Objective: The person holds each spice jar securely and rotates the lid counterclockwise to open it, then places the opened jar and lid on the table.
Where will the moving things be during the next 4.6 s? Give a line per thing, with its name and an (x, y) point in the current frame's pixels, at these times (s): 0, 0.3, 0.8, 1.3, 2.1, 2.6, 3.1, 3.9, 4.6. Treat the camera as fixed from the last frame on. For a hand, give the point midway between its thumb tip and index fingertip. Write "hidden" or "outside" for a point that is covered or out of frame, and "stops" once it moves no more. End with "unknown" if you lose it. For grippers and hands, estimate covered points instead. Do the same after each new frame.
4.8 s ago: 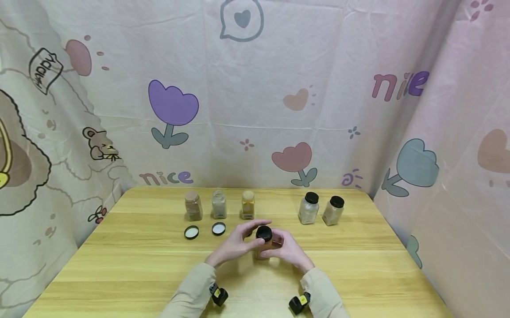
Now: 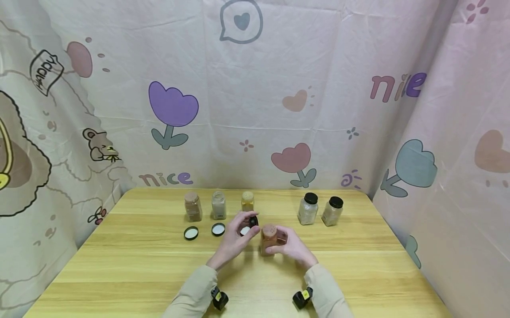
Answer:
red spice jar: (269, 241) (272, 237) (276, 228) (278, 219) (277, 207) stops
black jar lid: (253, 223) (257, 228) (259, 235) (263, 237) (271, 234) (273, 233) stops
left hand: (253, 224) (255, 230) (258, 237) (261, 239) (268, 236) (270, 235) (271, 231) (264, 222) (260, 226)
right hand: (260, 243) (265, 238) (269, 229) (270, 220) (271, 208) (271, 205) (279, 197) (302, 188) (306, 199)

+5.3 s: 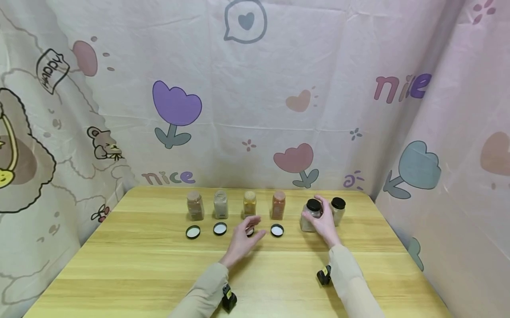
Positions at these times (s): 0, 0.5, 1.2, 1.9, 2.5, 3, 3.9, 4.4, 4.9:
white spice jar: (310, 218) (307, 227) (299, 236) (274, 242) (267, 241) stops
black jar lid: (313, 205) (310, 212) (301, 222) (277, 228) (268, 227) stops
left hand: (258, 227) (257, 225) (257, 223) (256, 217) (259, 222) (265, 225) (268, 228) stops
right hand: (306, 206) (301, 214) (288, 226) (263, 233) (260, 235) (260, 238) stops

